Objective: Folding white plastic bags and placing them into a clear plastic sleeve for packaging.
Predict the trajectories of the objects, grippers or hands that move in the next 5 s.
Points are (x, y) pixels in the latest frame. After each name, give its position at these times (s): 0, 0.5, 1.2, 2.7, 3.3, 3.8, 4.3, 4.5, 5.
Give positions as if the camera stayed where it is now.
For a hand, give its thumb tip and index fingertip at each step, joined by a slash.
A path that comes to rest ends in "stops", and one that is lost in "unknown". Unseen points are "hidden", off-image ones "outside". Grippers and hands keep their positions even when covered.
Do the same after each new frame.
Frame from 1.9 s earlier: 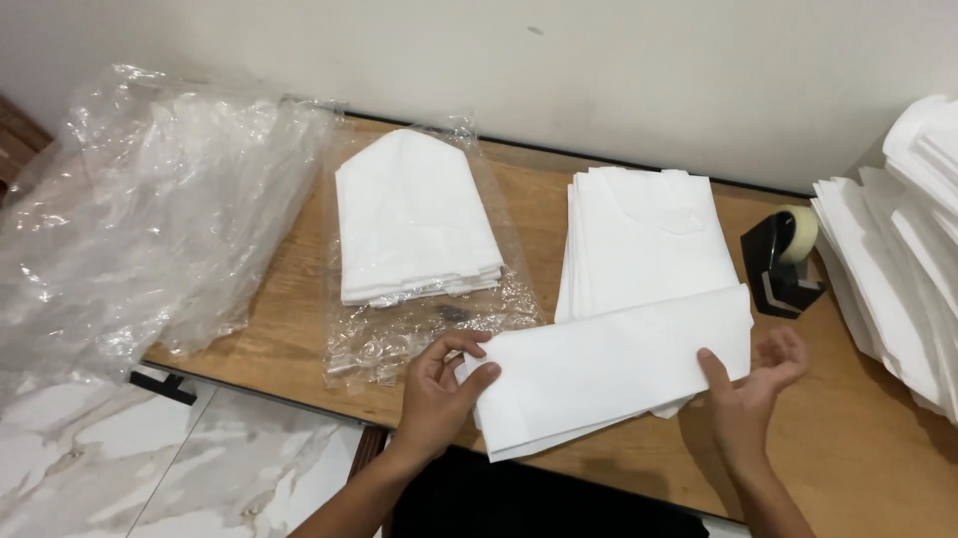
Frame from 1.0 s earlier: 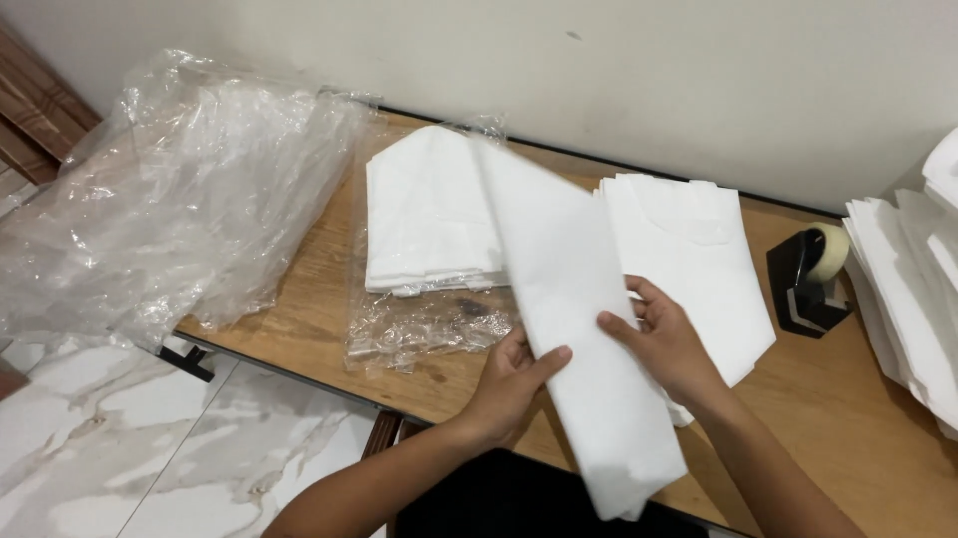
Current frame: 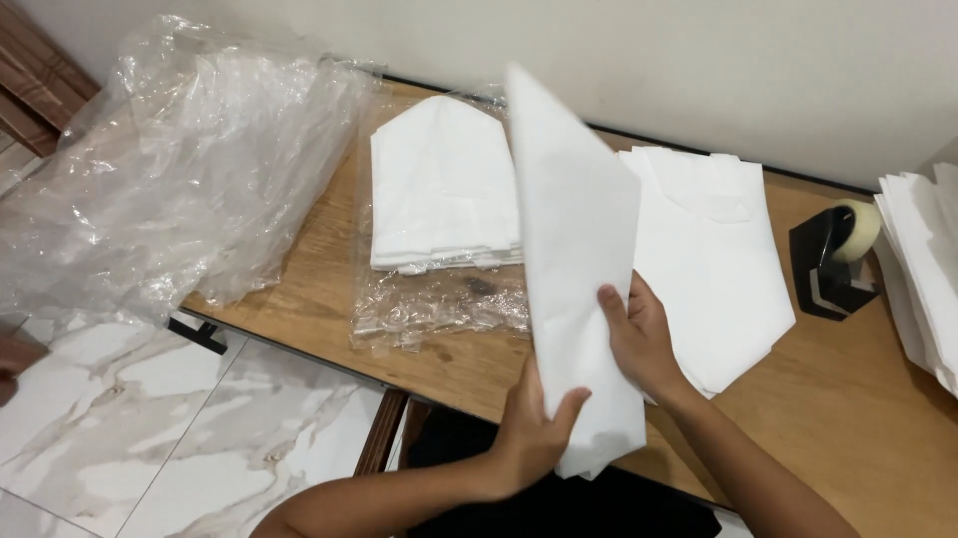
bunch of white bags: (578, 284) (590, 270) (532, 322) (510, 342) (462, 367) (465, 293) (461, 259) (463, 252) (456, 241)
clear plastic sleeve: (445, 224) (445, 224) (445, 224) (448, 219) (454, 206) stops
left hand: (578, 381)/(556, 358) (587, 409)/(563, 350) (401, 293)/(401, 287) (451, 256)/(460, 254) (460, 220)/(468, 217) (468, 358)/(428, 314) (397, 311)/(400, 306) (378, 317)/(396, 305) (440, 340)/(381, 292)
right hand: (606, 277)/(587, 279) (618, 270)/(612, 265) (675, 337)/(624, 310) (556, 380)/(518, 325) (446, 269)/(452, 261) (467, 232)/(482, 190) (507, 290)/(523, 283) (507, 288)/(526, 290) (496, 296)/(520, 282)

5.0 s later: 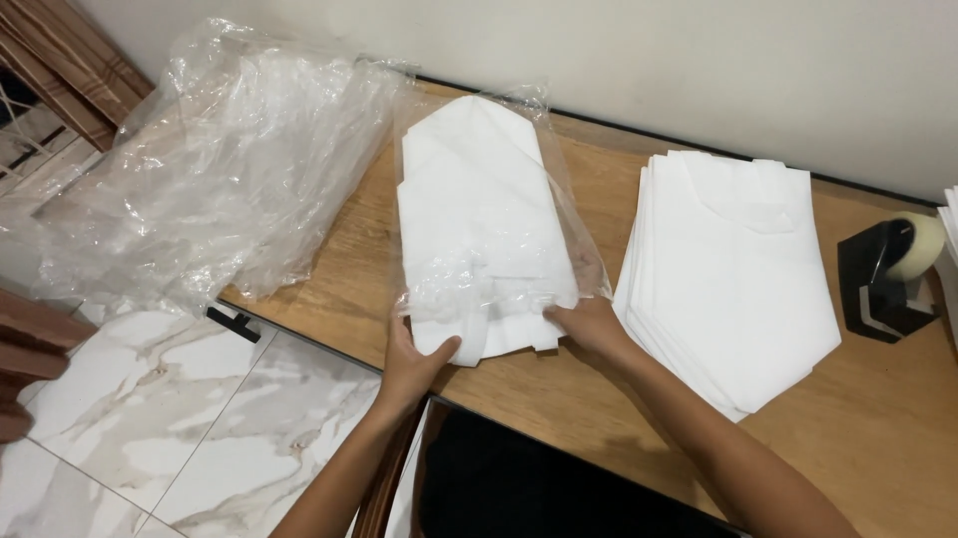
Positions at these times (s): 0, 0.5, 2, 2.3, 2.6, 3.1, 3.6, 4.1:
bunch of white bags: (482, 242) (480, 221) (479, 201) (480, 191) (488, 206) (483, 219) stops
left hand: (462, 341)/(406, 290) (454, 315)/(396, 267) (483, 325)/(465, 315) (494, 322)/(469, 299) (483, 324)/(444, 304) (476, 327)/(442, 303) (461, 327)/(432, 286) (451, 314)/(438, 282)
right hand: (520, 299)/(545, 286) (529, 283)/(546, 266) (538, 291)/(549, 307) (538, 267)/(552, 275) (558, 293)/(558, 276) (549, 309)/(563, 282) (545, 316)/(562, 282) (557, 317)/(563, 279)

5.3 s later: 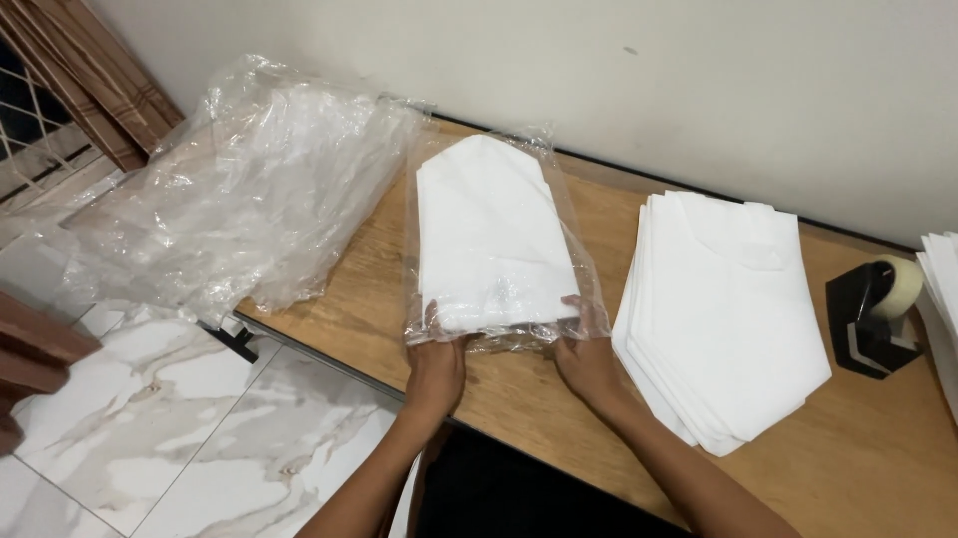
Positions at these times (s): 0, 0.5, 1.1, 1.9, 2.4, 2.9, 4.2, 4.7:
left hand: (464, 331)/(454, 304) (450, 333)/(446, 307) (449, 334)/(442, 310) (451, 335)/(446, 314) (457, 337)/(453, 321) (468, 334)/(452, 326) (482, 329)/(455, 317) (477, 350)/(458, 364)
right hand: (556, 335)/(562, 304) (557, 327)/(566, 298) (552, 324)/(570, 296) (557, 327)/(560, 311) (558, 337)/(559, 325) (555, 345)/(559, 319) (538, 339)/(556, 301) (537, 332)/(553, 304)

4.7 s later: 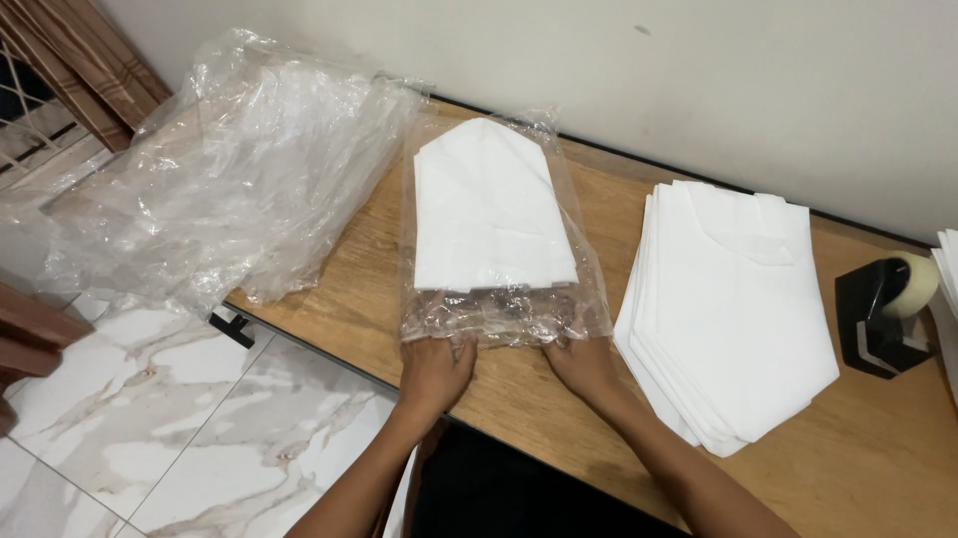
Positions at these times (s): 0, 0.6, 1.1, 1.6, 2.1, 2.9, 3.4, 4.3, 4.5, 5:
left hand: (475, 344)/(455, 358) (472, 331)/(447, 316) (465, 330)/(454, 330) (468, 336)/(456, 332) (476, 339)/(458, 357) (506, 349)/(449, 285) (503, 338)/(436, 270) (469, 280)/(456, 250) (461, 270)/(456, 266) (463, 280)/(470, 264)
right hand: (537, 327)/(554, 297) (537, 325)/(559, 293) (538, 337)/(555, 274) (538, 341)/(552, 277) (547, 335)/(558, 277) (510, 322)/(520, 300) (516, 325)/(527, 303) (535, 272)/(537, 247) (541, 268)/(538, 250) (543, 276)/(536, 268)

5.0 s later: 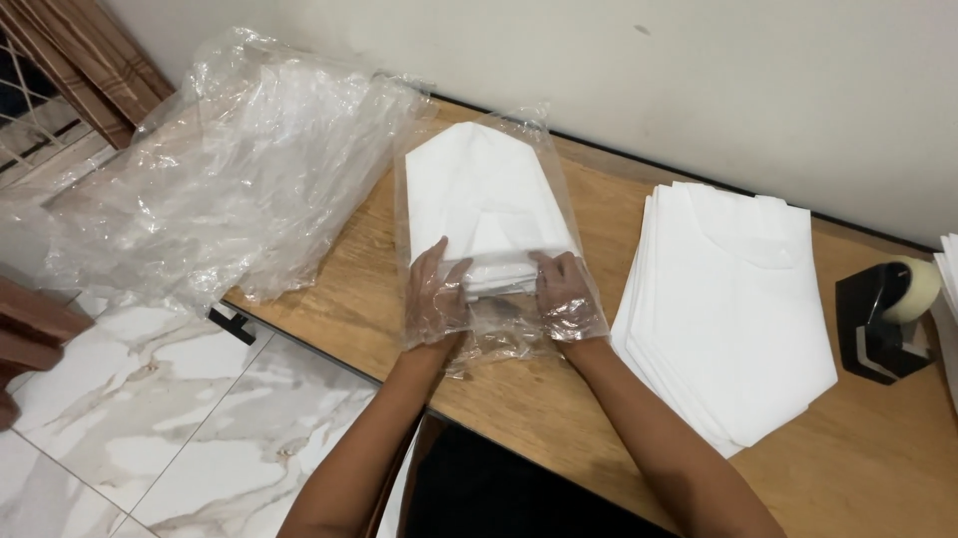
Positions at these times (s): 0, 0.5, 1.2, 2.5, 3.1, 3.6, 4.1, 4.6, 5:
left hand: (463, 282)/(470, 265) (462, 286)/(464, 264) (461, 288)/(469, 282) (471, 300)/(472, 276) (473, 293)/(468, 285) (472, 301)/(479, 269) (496, 301)/(494, 288) (487, 270)/(450, 230) (473, 277)/(458, 253)
right hand: (543, 278)/(537, 270) (544, 281)/(540, 256) (541, 273)/(535, 268) (543, 283)/(530, 260) (541, 275)/(534, 266) (542, 293)/(537, 270) (527, 282)/(531, 279) (520, 289)/(514, 269) (525, 276)/(531, 279)

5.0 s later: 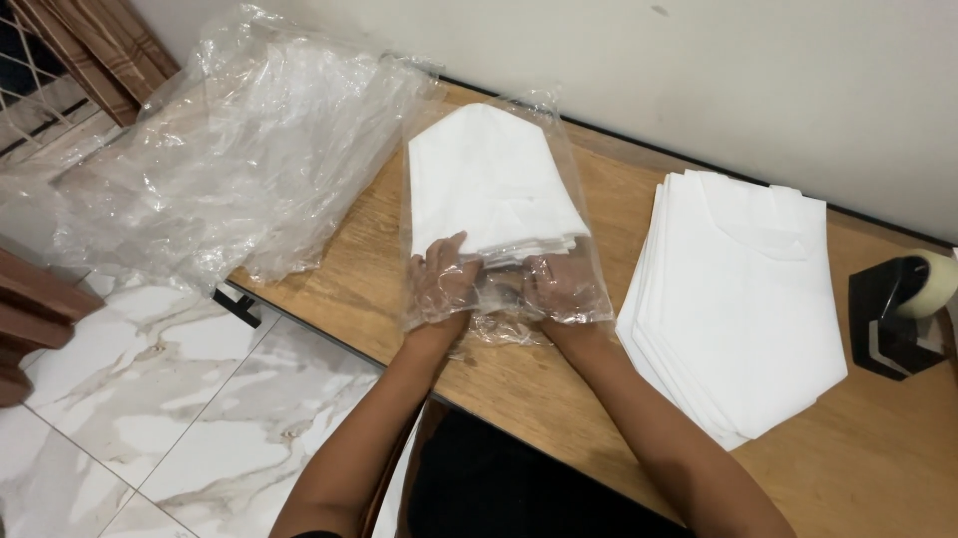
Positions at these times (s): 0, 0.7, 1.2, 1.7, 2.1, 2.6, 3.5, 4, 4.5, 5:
bunch of white bags: (747, 297) (747, 297) (747, 297) (747, 297) (747, 297) (747, 297) (739, 359) (732, 372) (717, 347) (621, 349)
left hand: (479, 263)/(464, 239) (520, 307)/(481, 284) (502, 308)/(455, 277) (512, 298)/(428, 249) (514, 298)/(431, 258) (618, 379)/(588, 369) (733, 459)/(727, 394) (714, 353)/(651, 292) (653, 260)/(670, 263) (656, 258)/(674, 272)
right hand: (531, 263)/(538, 266) (507, 299)/(538, 291) (531, 299)/(563, 238) (550, 251)/(573, 254) (539, 263)/(559, 249) (594, 371)/(583, 365) (779, 304)/(838, 303) (795, 331)/(851, 300) (798, 298)/(807, 271) (687, 308)/(710, 257)

